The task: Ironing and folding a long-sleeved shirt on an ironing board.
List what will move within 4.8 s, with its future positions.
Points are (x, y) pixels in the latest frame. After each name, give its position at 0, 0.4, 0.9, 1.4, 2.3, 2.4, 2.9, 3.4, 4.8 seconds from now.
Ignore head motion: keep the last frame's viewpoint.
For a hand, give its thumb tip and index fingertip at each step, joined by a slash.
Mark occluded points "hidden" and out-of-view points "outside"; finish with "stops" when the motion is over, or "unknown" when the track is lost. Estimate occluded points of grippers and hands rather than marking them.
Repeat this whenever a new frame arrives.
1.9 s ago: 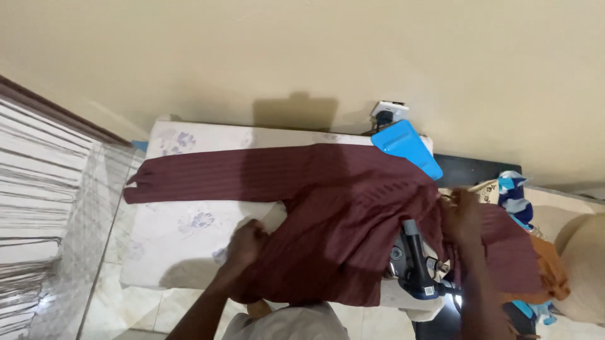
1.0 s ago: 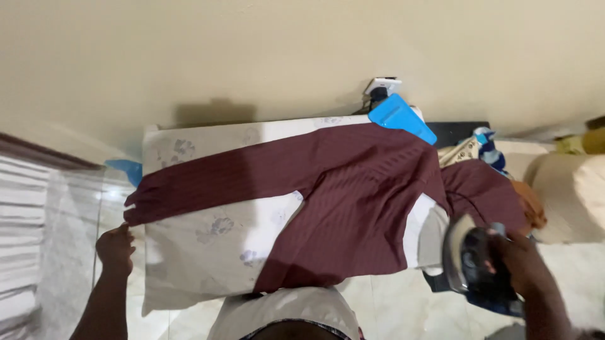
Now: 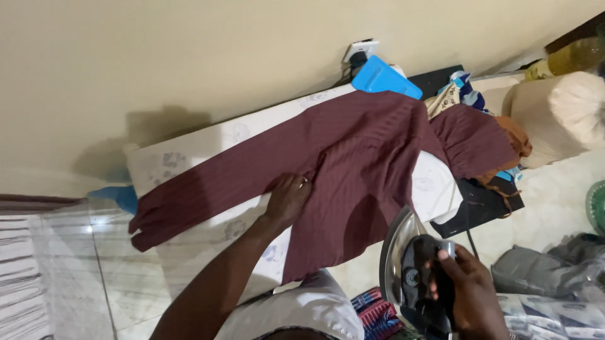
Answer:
black and silver iron: (418, 274) (425, 288) (374, 253) (280, 219) (284, 207) (285, 192) (286, 166) (291, 150) (232, 202)
left hand: (302, 192)/(306, 184) (312, 189)/(309, 178) (272, 192)/(267, 181) (201, 238)/(193, 223) (183, 213)/(166, 187) stops
right hand: (442, 252)/(432, 253) (447, 273)/(440, 271) (393, 228)/(391, 225) (288, 194)/(285, 190) (295, 181)/(295, 178) (293, 164)/(294, 165) (295, 137)/(296, 140) (300, 118)/(297, 135) (216, 175)/(227, 181)

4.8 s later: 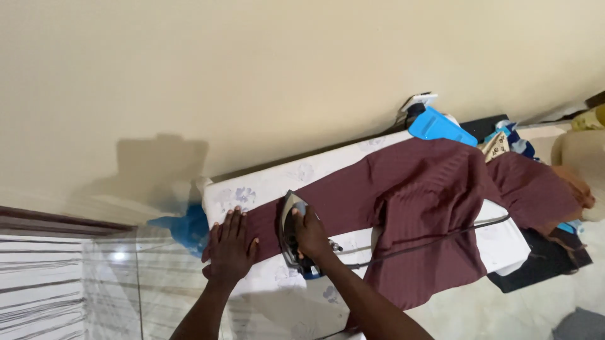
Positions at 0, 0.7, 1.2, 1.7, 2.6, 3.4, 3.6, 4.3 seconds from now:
black and silver iron: (301, 234) (291, 225) (299, 231) (326, 221) (367, 184) (319, 188) (325, 221) (293, 225)
black power cord: (430, 242) (434, 233) (428, 242) (460, 273) (482, 271) (462, 259) (473, 278) (426, 245)
left hand: (255, 240)/(242, 214) (294, 220)/(264, 206) (302, 215)/(268, 204) (326, 204)/(307, 185) (373, 171)/(350, 148) (318, 173)/(294, 157) (323, 213)/(298, 192) (289, 210)/(267, 199)
right hand: (293, 208)/(299, 213) (389, 236)/(389, 225) (492, 236)/(491, 237) (465, 278)/(464, 274) (480, 273)/(472, 263) (512, 242)/(512, 231) (504, 250)/(504, 239) (459, 236)/(458, 218)

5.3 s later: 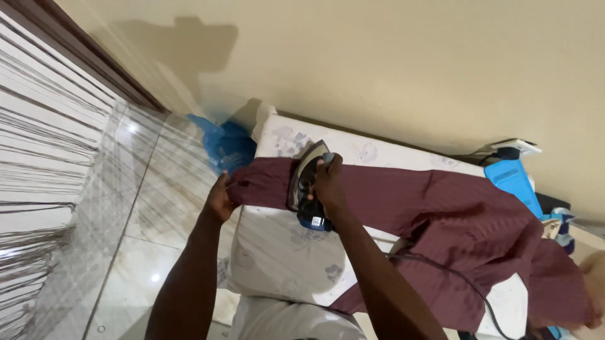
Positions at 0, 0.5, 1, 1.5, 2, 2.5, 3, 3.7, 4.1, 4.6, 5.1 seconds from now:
maroon long-sleeved shirt: (444, 231) (442, 238) (441, 239) (439, 240) (446, 243) (447, 244) (445, 238) (450, 240) (449, 241) (452, 244) (446, 238)
black and silver iron: (313, 184) (290, 202) (285, 220) (294, 170) (364, 217) (292, 210) (297, 226) (291, 199) (291, 209) (309, 235) (281, 216)
left hand: (224, 172)/(240, 173) (228, 177)/(224, 184) (224, 174)/(222, 180) (222, 175)/(219, 183) (220, 187)/(221, 188) (281, 184)/(282, 179) (265, 220)/(265, 195) (239, 198)/(237, 196) (232, 202)/(228, 203) (229, 205)/(228, 206) (228, 207)/(228, 207)
right hand: (321, 159)/(323, 159) (290, 177)/(297, 179) (284, 195)/(290, 197) (292, 145)/(304, 149) (381, 186)/(378, 196) (295, 175)/(298, 186) (292, 185)/(297, 197) (296, 164)/(296, 175) (295, 172)/(296, 185) (282, 225)/(295, 226) (245, 213)/(266, 215)

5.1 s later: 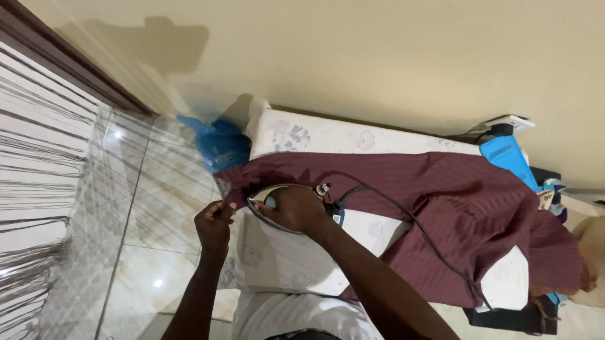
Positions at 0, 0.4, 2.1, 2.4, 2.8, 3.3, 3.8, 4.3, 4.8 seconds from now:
maroon long-sleeved shirt: (449, 215) (454, 219) hidden (344, 213) (343, 212) (340, 209) (323, 207) (335, 207) (355, 211)
black and silver iron: (291, 208) (320, 214) outside outside (482, 332) (506, 278) (517, 275) stops
right hand: (257, 208)/(276, 208) (294, 203)/(307, 207) (491, 323)/outside outside (506, 309)/(491, 320) (518, 252)/(519, 259) (451, 274)/(456, 262) (421, 269)/(425, 272) (430, 208)/(431, 205)

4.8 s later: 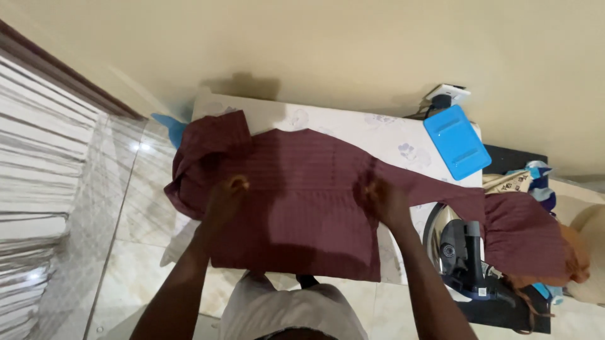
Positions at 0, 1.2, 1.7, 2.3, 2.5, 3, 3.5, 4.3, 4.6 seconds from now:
maroon long-sleeved shirt: (298, 198) (299, 198) (304, 184) (304, 184) (304, 184) (299, 185) (347, 187) (290, 195) (289, 193)
left hand: (245, 186)/(243, 179) (246, 125)/(241, 117) (272, 209)/(268, 179) (265, 208)/(262, 178) (262, 204)/(258, 174) (259, 205)/(255, 173) (273, 190)/(268, 172) (221, 207)/(221, 195) (220, 211)/(218, 203)
right hand: (368, 190)/(372, 188) (357, 139)/(364, 131) (326, 213)/(351, 193) (493, 198)/(494, 194) (514, 228)/(508, 229) (468, 229)/(458, 239) (551, 191)/(556, 198) (453, 100)/(449, 99) (469, 94)/(465, 91)

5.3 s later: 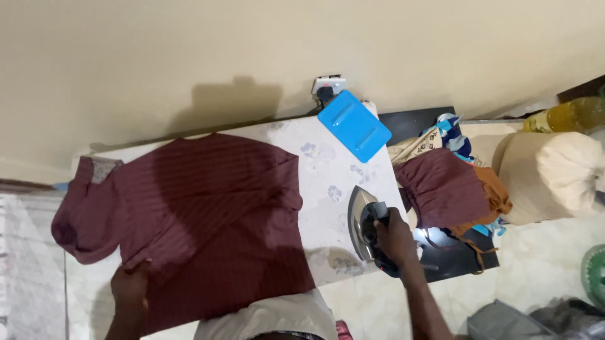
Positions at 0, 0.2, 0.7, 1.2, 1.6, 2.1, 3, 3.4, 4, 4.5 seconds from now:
maroon long-sleeved shirt: (213, 227) (203, 226) (203, 226) (203, 226) (203, 226) (203, 226) (206, 233) (210, 238) (207, 235) (201, 225)
black and silver iron: (373, 229) (383, 242) (399, 315) (423, 305) (376, 155) (364, 153) (342, 148) stops
left hand: (151, 261)/(140, 258) (153, 256)/(124, 263) (358, 196)/(364, 167) (347, 252)/(354, 222) (205, 279)/(187, 259) (190, 324)/(174, 314) (188, 198)/(179, 185) (169, 249)/(159, 242) (103, 249)/(105, 240) (97, 254)/(98, 256)
right hand: (380, 223)/(389, 212) (386, 233)/(392, 224) (404, 321)/(411, 311) (435, 305)/(443, 301) (384, 137)/(392, 142) (248, 108)/(248, 99) (306, 290)/(323, 269) (307, 304)/(323, 289) (298, 295)/(308, 289) (287, 295)/(291, 288)

